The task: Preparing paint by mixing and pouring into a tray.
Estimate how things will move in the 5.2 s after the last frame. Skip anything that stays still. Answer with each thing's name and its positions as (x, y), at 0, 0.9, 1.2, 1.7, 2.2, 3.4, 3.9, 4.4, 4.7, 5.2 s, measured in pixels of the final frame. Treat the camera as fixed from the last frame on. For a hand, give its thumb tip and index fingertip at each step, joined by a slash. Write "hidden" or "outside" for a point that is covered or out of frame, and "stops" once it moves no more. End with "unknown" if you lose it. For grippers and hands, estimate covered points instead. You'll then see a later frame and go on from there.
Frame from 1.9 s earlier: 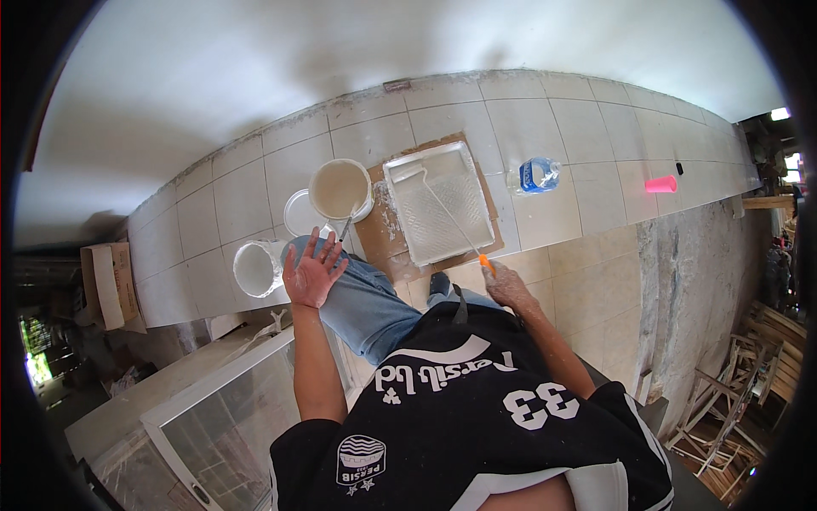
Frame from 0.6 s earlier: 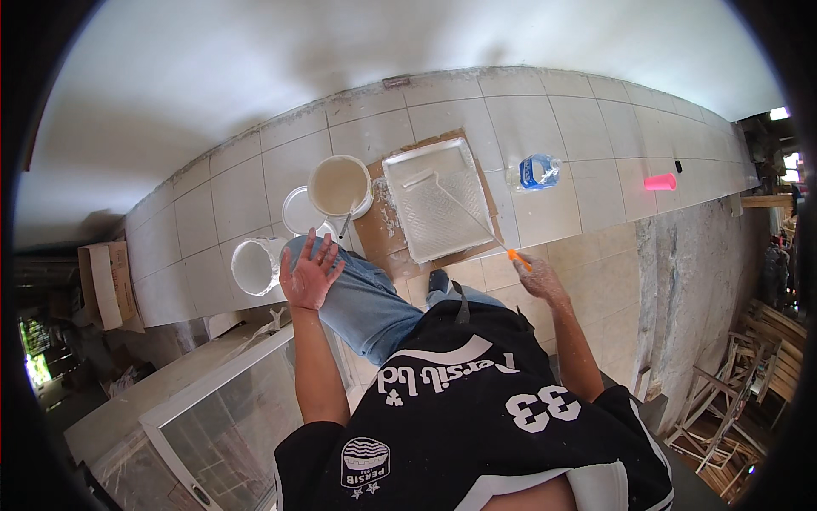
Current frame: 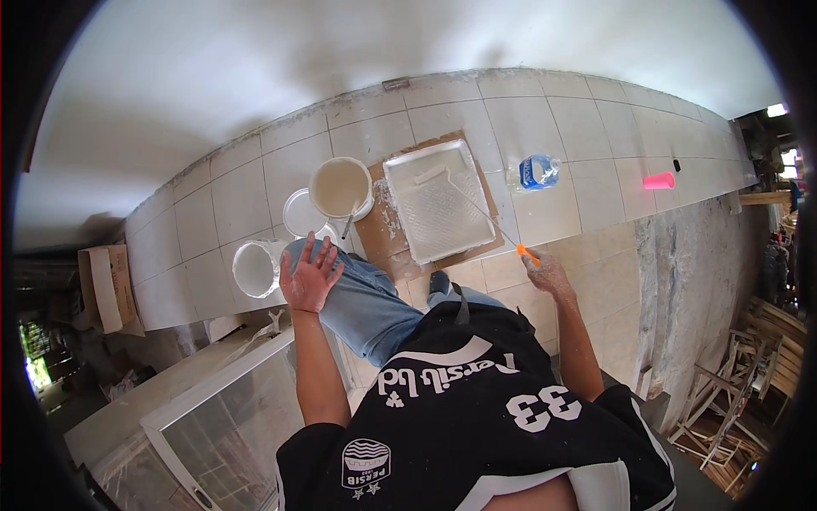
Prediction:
paint roller with orange handle: (484, 213) (457, 209) (475, 209) (473, 212) (459, 214) (475, 206) (452, 205) (434, 208) (444, 211) (479, 207)
right hand: (522, 257)/(525, 251) (489, 258)/(495, 251) (510, 257)/(516, 250) (512, 263)/(516, 253) (490, 273)/(494, 254) (504, 260)/(503, 244) (456, 265)/(470, 241) (447, 274)/(458, 246) (462, 275)/(470, 247) (516, 258)/(520, 240)

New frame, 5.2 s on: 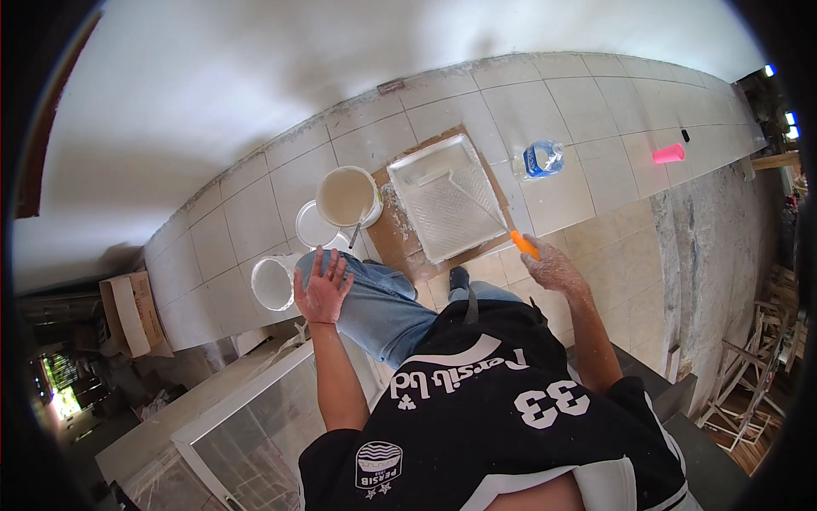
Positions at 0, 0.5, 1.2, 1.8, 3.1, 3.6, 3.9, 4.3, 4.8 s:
paint roller with orange handle: (483, 207) (479, 190) (478, 208) (456, 205) (443, 196) (440, 196) (438, 195) (440, 200) (442, 204)
right hand: (525, 255)/(527, 236) (509, 242)/(512, 225) (527, 252)/(527, 237) (489, 257)/(492, 239) (460, 243)/(464, 227) (448, 239)/(458, 230) (445, 239)/(455, 231) (446, 246)/(457, 236) (447, 253)/(458, 242)

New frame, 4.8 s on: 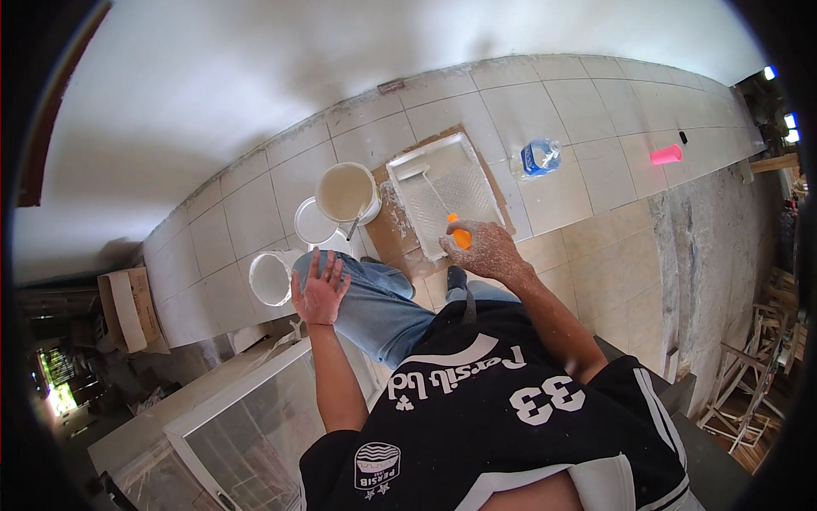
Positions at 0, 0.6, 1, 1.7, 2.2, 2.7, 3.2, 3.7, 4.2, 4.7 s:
paint roller with orange handle: (439, 197) (439, 199) (437, 199) (444, 190) (476, 200) (483, 195) (486, 192) (487, 189) (489, 188) (498, 195)
right hand: (444, 246)/(455, 235) (446, 251)/(456, 240) (447, 251)/(455, 241) (469, 236)/(467, 232) (512, 244)/(508, 240) (516, 238)/(513, 235) (519, 234)/(517, 231) (520, 235)/(518, 232) (524, 235)/(522, 229) (530, 238)/(528, 232)

